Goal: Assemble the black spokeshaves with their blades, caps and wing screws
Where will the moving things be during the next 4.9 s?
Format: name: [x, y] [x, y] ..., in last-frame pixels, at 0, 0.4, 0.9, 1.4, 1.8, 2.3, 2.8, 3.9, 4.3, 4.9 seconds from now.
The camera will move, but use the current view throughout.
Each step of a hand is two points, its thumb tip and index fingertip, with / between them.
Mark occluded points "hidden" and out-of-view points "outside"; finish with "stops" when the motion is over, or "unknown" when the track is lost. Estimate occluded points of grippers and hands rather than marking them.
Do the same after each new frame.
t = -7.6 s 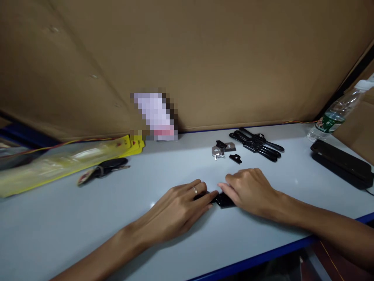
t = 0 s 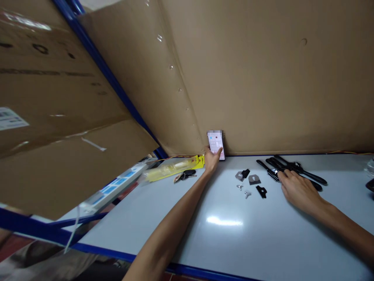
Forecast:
black spokeshave with fitted blade and wing screw: [275, 173] [275, 173] [275, 173] [275, 173] [275, 173] [274, 175] [278, 178] [312, 163] [304, 165] [291, 168]
left hand: [217, 146]/[213, 144] [218, 149]/[214, 145] [239, 184]/[244, 180] [242, 188]/[245, 181] [241, 185]/[244, 179] [241, 185]/[243, 183] stops
right hand: [287, 183]/[281, 181] [287, 183]/[281, 181] [282, 180]/[280, 183] [313, 161]/[311, 163] [307, 174]/[306, 176] [290, 181]/[292, 183] [292, 190]/[292, 190] [323, 173]/[324, 168] [314, 172]/[315, 167] [307, 177]/[301, 179]

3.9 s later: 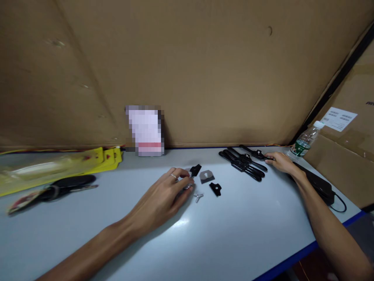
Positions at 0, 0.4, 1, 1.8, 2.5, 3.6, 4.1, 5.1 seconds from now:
black spokeshave with fitted blade and wing screw: [258, 155] [252, 156] [243, 160] stops
black spokeshave body: [238, 165] [238, 165] [238, 165] [230, 180] [208, 212] [201, 225] stops
black spokeshave cap: [216, 189] [216, 189] [216, 189] [216, 189] [216, 189] [218, 187] [205, 215] [207, 223]
left hand: [192, 187]/[195, 186] [190, 187]/[194, 185] [190, 186]/[193, 185] [188, 184]/[193, 180] [177, 173]/[184, 172] [198, 191]/[200, 195] [191, 179]/[187, 192] [189, 179]/[190, 189]
right hand: [264, 162]/[264, 157] [258, 162]/[259, 158] [254, 167]/[249, 168] [244, 188]/[242, 190] [227, 210]/[223, 213] [219, 192]/[222, 187] [212, 213]/[211, 219] [206, 232]/[202, 216]

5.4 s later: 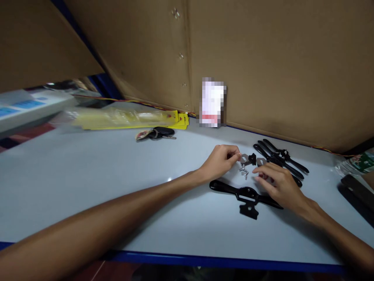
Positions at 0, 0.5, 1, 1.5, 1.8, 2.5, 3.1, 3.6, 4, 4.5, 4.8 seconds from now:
black spokeshave cap: [249, 211] [247, 217] [246, 194] stops
slotted steel blade: [261, 162] [261, 162] [261, 162] [261, 162] [261, 162] [261, 168] [265, 175] [264, 170] stops
silver wing screw: [245, 174] [245, 174] [245, 174] [245, 172] [254, 177] [274, 189] stops
left hand: [239, 156]/[238, 164] [239, 155]/[237, 164] [240, 155]/[236, 164] [239, 154]/[236, 164] [241, 157]/[236, 167] [233, 199]/[234, 192] [233, 190]/[233, 192] [234, 188]/[236, 189] [233, 189]/[236, 189] [232, 189]/[236, 190] [230, 187]/[237, 189]
right hand: [257, 176]/[251, 175] [248, 223]/[248, 220] [248, 193]/[246, 198] [247, 176]/[243, 173] [258, 178]/[256, 181] [261, 173]/[260, 170] [266, 175]/[266, 180] [269, 173]/[265, 161] [271, 169]/[265, 166] [271, 170]/[265, 170] [270, 170]/[264, 171]

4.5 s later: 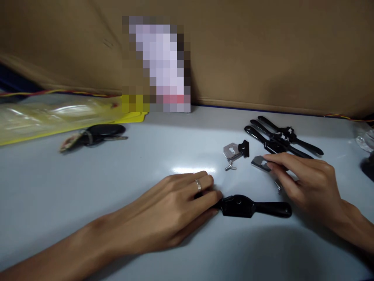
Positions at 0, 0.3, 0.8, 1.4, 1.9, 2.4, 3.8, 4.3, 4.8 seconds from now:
slotted steel blade: [262, 163] [260, 164] [248, 187] [241, 196] stops
silver wing screw: [278, 187] [278, 187] [278, 187] [278, 187] [278, 187] [278, 187] [251, 195] [246, 206] [245, 203]
right hand: [273, 165]/[263, 165] [271, 164]/[262, 166] [260, 183]/[249, 184] [250, 188]/[242, 197] [250, 188]/[241, 194] [279, 175]/[289, 183] [256, 194]/[256, 197] [254, 204]/[252, 207] [249, 201]/[246, 204]

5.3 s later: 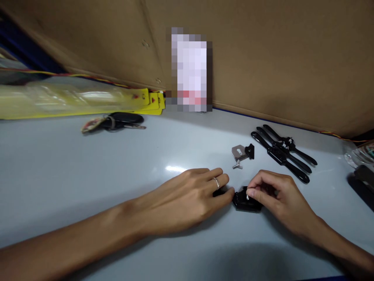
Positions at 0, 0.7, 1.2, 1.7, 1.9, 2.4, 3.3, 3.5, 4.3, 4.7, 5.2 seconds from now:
left hand: [223, 197]/[229, 195] [227, 199]/[235, 194] [227, 204]/[236, 195] [228, 204]/[237, 194] [227, 204]/[238, 194] [228, 204]/[237, 194] [228, 202]/[236, 194] [228, 204]/[236, 195] [229, 203]/[238, 194] [221, 201]/[240, 192] [224, 200]/[237, 192]
right hand: [248, 190]/[252, 198] [251, 187]/[252, 200] [248, 196]/[241, 190] [248, 195]/[240, 200] [247, 193]/[243, 198] [249, 190]/[254, 205] [251, 192]/[252, 203] [252, 193]/[257, 211] [251, 193]/[257, 209] [264, 192]/[259, 206] [260, 192]/[252, 202]

